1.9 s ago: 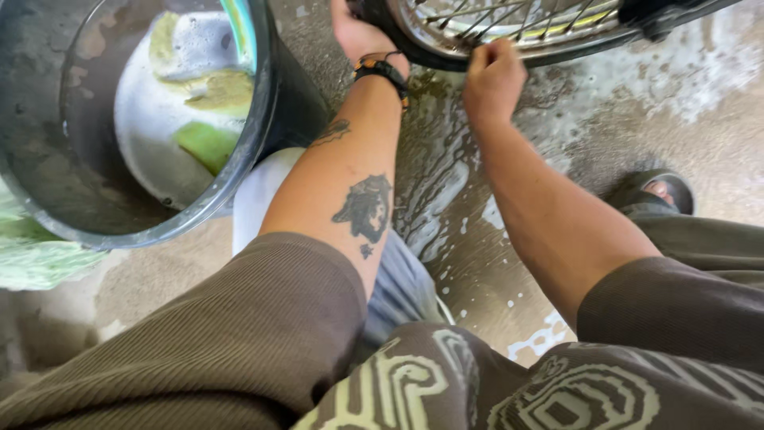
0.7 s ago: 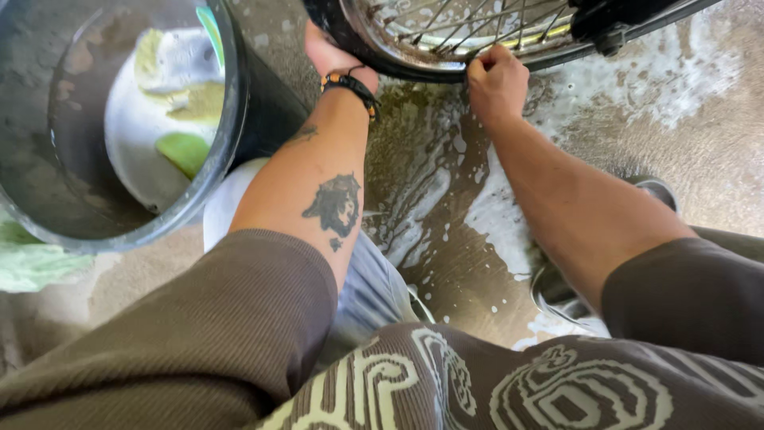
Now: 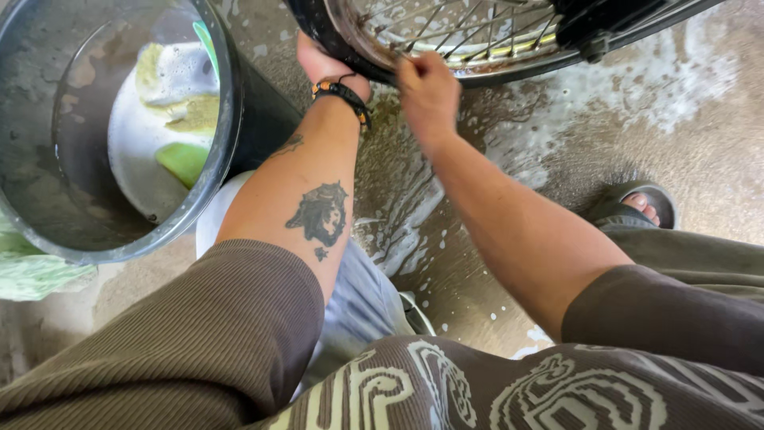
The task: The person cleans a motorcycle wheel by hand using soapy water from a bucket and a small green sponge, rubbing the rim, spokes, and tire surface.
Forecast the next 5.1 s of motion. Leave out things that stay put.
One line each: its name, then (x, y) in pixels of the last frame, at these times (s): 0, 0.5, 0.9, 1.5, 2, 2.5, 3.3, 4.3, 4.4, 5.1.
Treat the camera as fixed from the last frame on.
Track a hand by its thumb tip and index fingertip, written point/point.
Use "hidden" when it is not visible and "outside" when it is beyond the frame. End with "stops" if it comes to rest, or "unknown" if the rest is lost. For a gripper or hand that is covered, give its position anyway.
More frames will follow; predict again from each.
small dark steel wool scrubber: (401, 56) (444, 65) (405, 55) hidden hidden (472, 53) (479, 54) (479, 60) (472, 56) (466, 54)
right hand: (404, 53)/(408, 58) (459, 65)/(461, 71) (413, 68)/(419, 73) (459, 63)/(461, 71) (500, 51)/(502, 57) (481, 50)/(484, 56) (483, 50)/(486, 52) (476, 55)/(478, 58) (481, 54)/(482, 54) (474, 53)/(477, 51)

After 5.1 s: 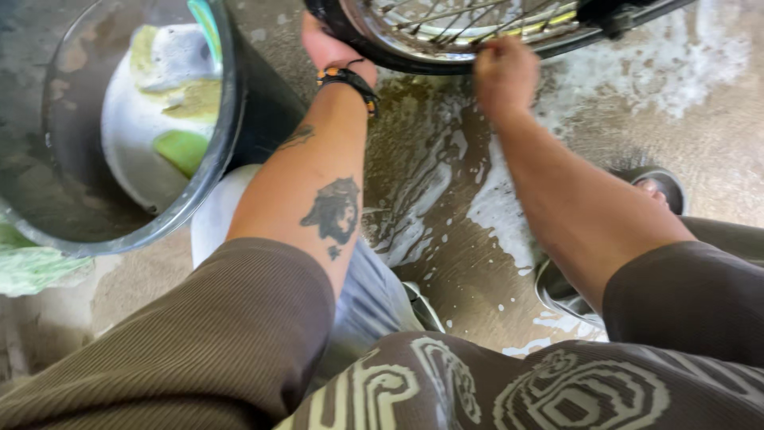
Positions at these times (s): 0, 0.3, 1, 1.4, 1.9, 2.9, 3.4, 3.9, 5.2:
small dark steel wool scrubber: (480, 47) (472, 47) (459, 49) (453, 48) (534, 50) (380, 33) (384, 33) hidden (390, 8)
left hand: (318, 7)/outside (321, 7)/outside (326, 9)/outside (321, 5)/outside (320, 4)/outside (326, 1)/outside outside outside outside
right hand: (489, 46)/(491, 44) (479, 51)/(482, 54) (472, 45)/(473, 45) (464, 56)/(465, 50) (524, 42)/(524, 43) (396, 32)/(397, 32) (395, 34)/(397, 33) outside/(380, 16) (400, 3)/outside

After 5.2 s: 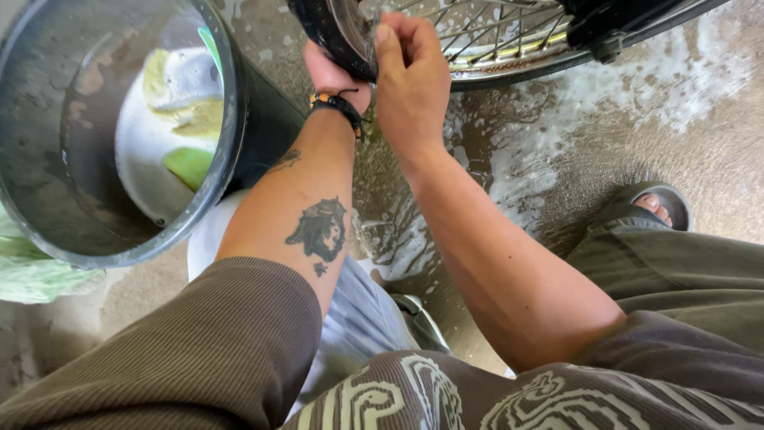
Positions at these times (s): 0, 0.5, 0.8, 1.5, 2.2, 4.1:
small dark steel wool scrubber: (374, 33) (362, 25) (361, 26) (359, 28) hidden (554, 58)
left hand: (322, 17)/(345, 10) (340, 35)/(351, 26) (318, 24)/(342, 22) (333, 29)/(345, 22) (330, 28)/(343, 27) (311, 19)/(335, 0)
right hand: (383, 29)/(385, 23) (367, 29)/(363, 16) (357, 81)/(347, 59) (364, 16)/(362, 28) (361, 10)/(358, 17) (565, 60)/(572, 52)

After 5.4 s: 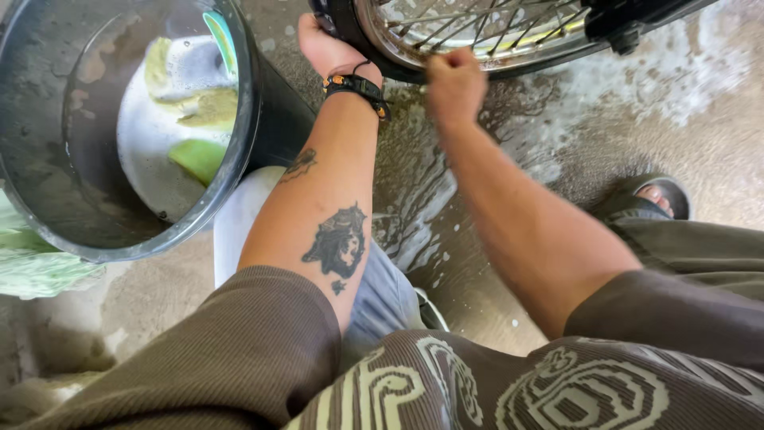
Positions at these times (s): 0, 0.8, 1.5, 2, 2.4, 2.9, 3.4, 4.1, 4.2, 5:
small dark steel wool scrubber: (432, 57) (428, 55) (434, 43) (430, 31) (421, 56) (428, 52) (428, 40) (421, 54) (452, 59) (447, 45)
left hand: outside outside/(323, 10) outside outside (305, 6)/outside (319, 6)/(337, 7) (311, 9)/outside (315, 8)/outside (311, 3)/outside (316, 17)/(341, 1)
right hand: (442, 57)/(444, 63) (441, 47)/(443, 58) (432, 37)/(433, 32) (432, 29)/(435, 30) (423, 46)/(425, 46) (427, 45)/(429, 44) (423, 37)/(425, 39) (425, 56)/(427, 52) (442, 57)/(443, 54) (447, 44)/(448, 46)

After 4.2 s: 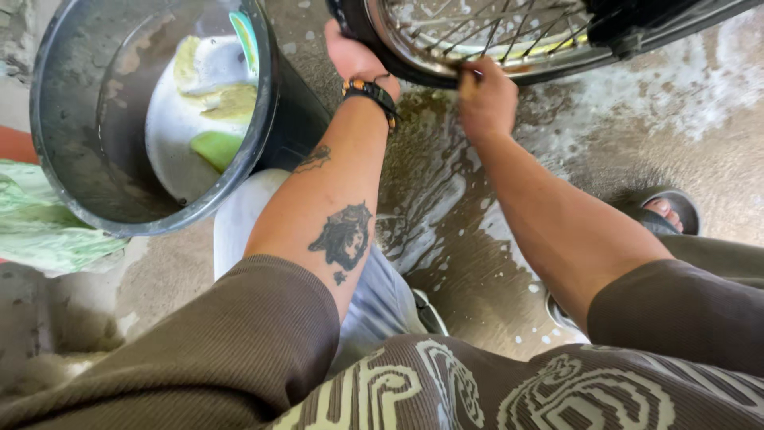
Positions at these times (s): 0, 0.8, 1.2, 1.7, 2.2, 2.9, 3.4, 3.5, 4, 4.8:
small dark steel wool scrubber: (468, 70) (463, 57) (524, 75) (489, 64) (480, 72) (428, 63) (476, 68) (450, 63) (436, 49) (454, 61)
right hand: (458, 69)/(459, 65) (463, 56)/(464, 58) (507, 74)/(506, 72) (484, 55)/(485, 56) (477, 73)/(479, 69) (435, 66)/(439, 64) (464, 59)/(466, 60) (453, 59)/(456, 64) (426, 44)/(431, 45) (452, 52)/(453, 50)

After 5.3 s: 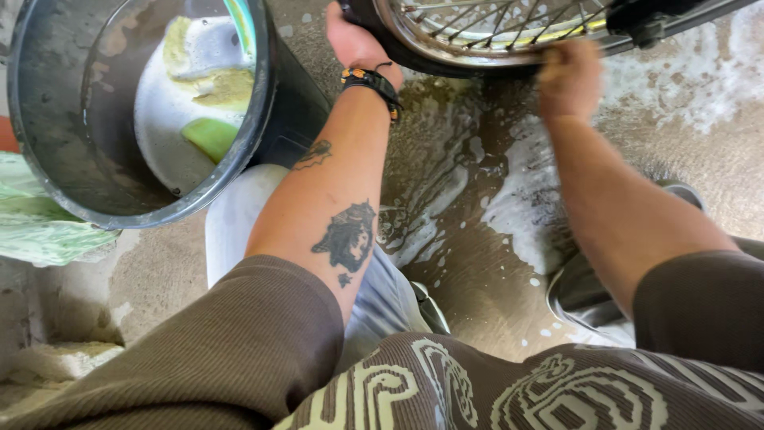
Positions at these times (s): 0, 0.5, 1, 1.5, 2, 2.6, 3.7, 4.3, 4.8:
small dark steel wool scrubber: (478, 52) (499, 50) (485, 59) (534, 61) (465, 69) hidden hidden hidden (455, 41)
left hand: outside outside (336, 13)/(359, 9) (465, 26)/(474, 26) (488, 59)/(477, 59) (481, 35)/(483, 20) (482, 59)/(487, 47) (451, 54)/(441, 46) (468, 45)/(460, 47)
right hand: (537, 54)/(533, 53) (488, 56)/(496, 48) (489, 67)/(493, 54) (527, 72)/(530, 48) (547, 98)/(548, 71) (511, 98)/(501, 84) (512, 90)/(506, 85) (469, 92)/(466, 97) (521, 69)/(515, 74)

